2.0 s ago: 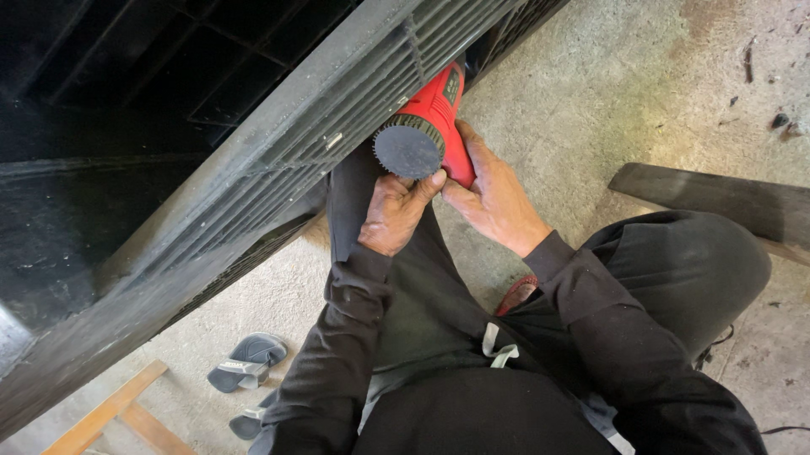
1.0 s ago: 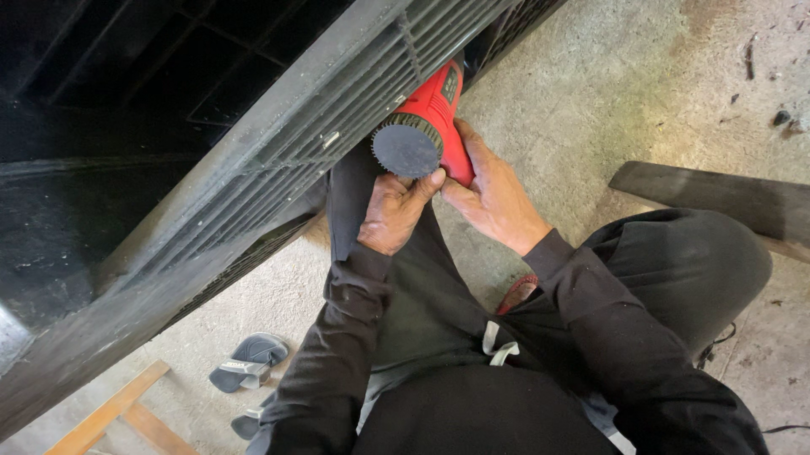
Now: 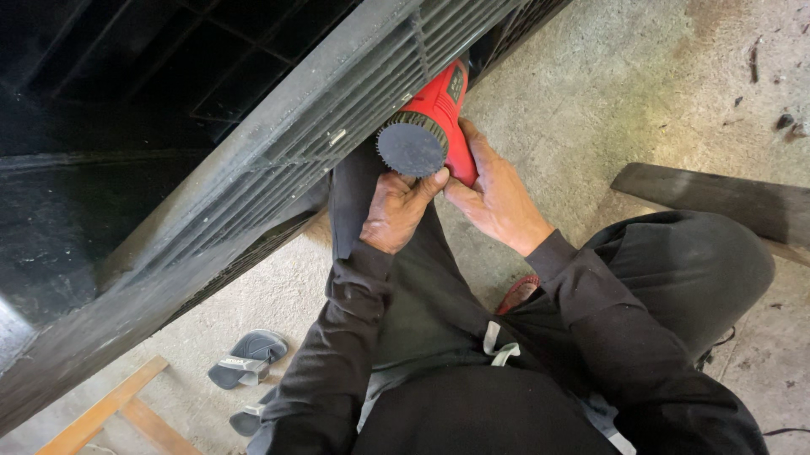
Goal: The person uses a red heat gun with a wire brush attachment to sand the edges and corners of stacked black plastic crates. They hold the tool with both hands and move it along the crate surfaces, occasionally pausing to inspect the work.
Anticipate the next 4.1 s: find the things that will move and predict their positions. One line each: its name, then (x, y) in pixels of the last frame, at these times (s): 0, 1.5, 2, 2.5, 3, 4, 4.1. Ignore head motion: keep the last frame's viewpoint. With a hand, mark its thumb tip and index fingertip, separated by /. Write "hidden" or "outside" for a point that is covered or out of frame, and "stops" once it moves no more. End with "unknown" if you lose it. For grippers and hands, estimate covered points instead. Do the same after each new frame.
red heat gun: (433, 119) (433, 116) (435, 117) (436, 121) (475, 157) (657, 316) (655, 313)
left hand: (445, 172)/(444, 154) (441, 174)/(446, 164) (449, 173)/(449, 164) (449, 174)/(450, 164) (382, 163)/(377, 135) (303, 99)/(327, 68) (304, 92)/(332, 59)
right hand: (449, 184)/(458, 119) (447, 183)/(461, 118) (453, 181)/(460, 113) (457, 186)/(462, 118) (490, 249)/(488, 199) (670, 392)/(678, 326) (654, 383)/(659, 317)

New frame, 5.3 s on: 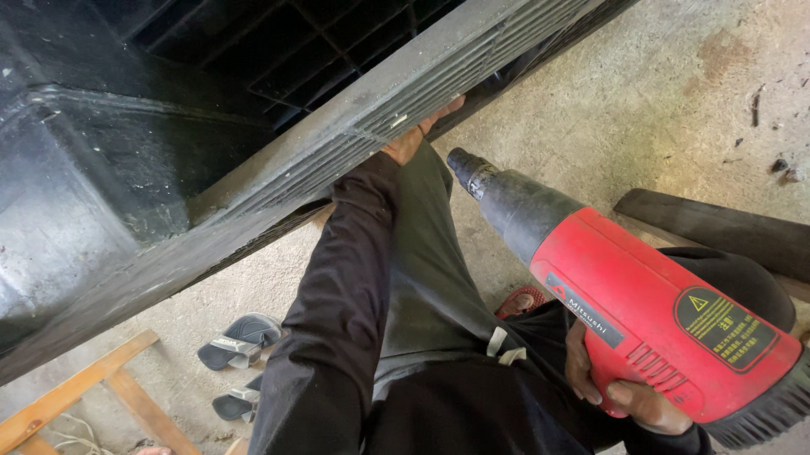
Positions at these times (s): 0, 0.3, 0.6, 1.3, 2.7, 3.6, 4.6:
red heat gun: (620, 297) (617, 296) (617, 290) (471, 182) (473, 117) stops
left hand: (377, 100)/(423, 79) (374, 95)/(424, 72) (354, 86)/(393, 63) (381, 139)/(388, 142) (454, 182)/(466, 117) (450, 177)/(456, 110) (464, 170)/(439, 116)
right hand: (593, 365)/(593, 305) (591, 366)/(591, 304) (585, 364)/(585, 300) (507, 265)/(512, 189) (482, 187)/(488, 124) (481, 183)/(490, 119) (480, 183)/(494, 120)

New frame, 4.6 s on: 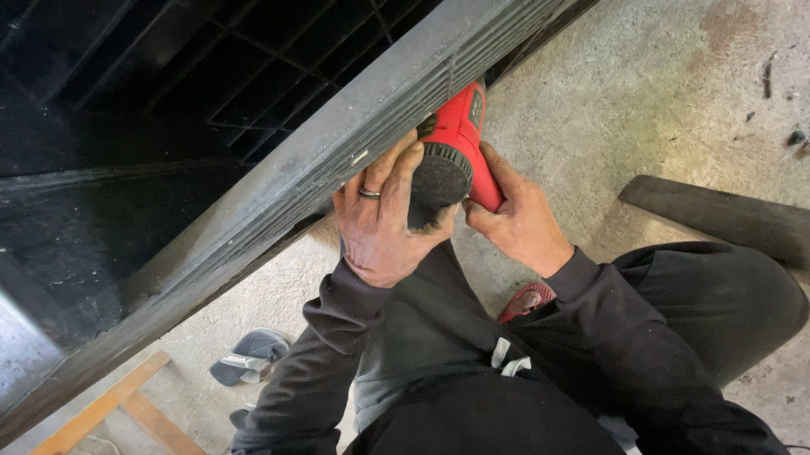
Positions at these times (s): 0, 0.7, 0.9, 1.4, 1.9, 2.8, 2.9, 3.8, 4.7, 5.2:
red heat gun: (453, 142) (448, 136) (448, 136) (459, 132) (453, 161) (463, 163) (464, 160) (458, 144) (456, 137) (455, 135)
left hand: (451, 200)/(417, 148) (444, 197)/(406, 140) (446, 195)/(405, 139) (461, 195)/(411, 120) (479, 221)/(403, 182) (412, 182)/(470, 223) (410, 178)/(474, 212) (398, 163)/(478, 212) (395, 155)/(480, 206) (378, 195)/(419, 202)
right hand: (472, 208)/(482, 138) (469, 203)/(476, 132) (470, 203)/(475, 133) (473, 200)/(482, 134) (477, 230)/(488, 161) (480, 227)/(495, 160) (477, 229)/(491, 162) (474, 212)/(490, 149) (480, 199)/(488, 143) (480, 207)/(486, 141)

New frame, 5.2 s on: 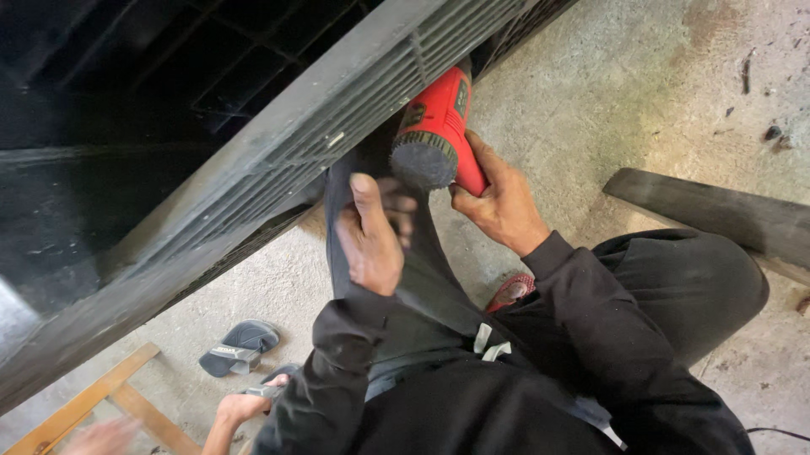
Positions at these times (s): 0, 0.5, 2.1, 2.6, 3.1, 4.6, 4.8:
left hand: (359, 178)/(400, 187) (424, 177)/(399, 147) (430, 184)/(414, 166) (398, 268)/(378, 240) (412, 79)/(324, 39) (440, 68)/(323, 29) (440, 64)/(324, 32)

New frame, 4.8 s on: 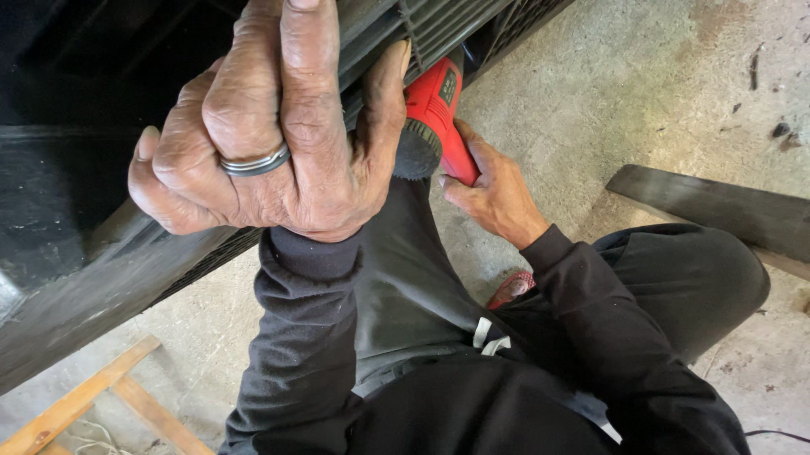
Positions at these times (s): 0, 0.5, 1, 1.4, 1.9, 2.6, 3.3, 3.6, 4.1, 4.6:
left hand: (417, 29)/outside (411, 23)/outside (406, 40)/outside (428, 207)/(408, 185) (452, 162)/(435, 141) (455, 158)/(437, 140) stops

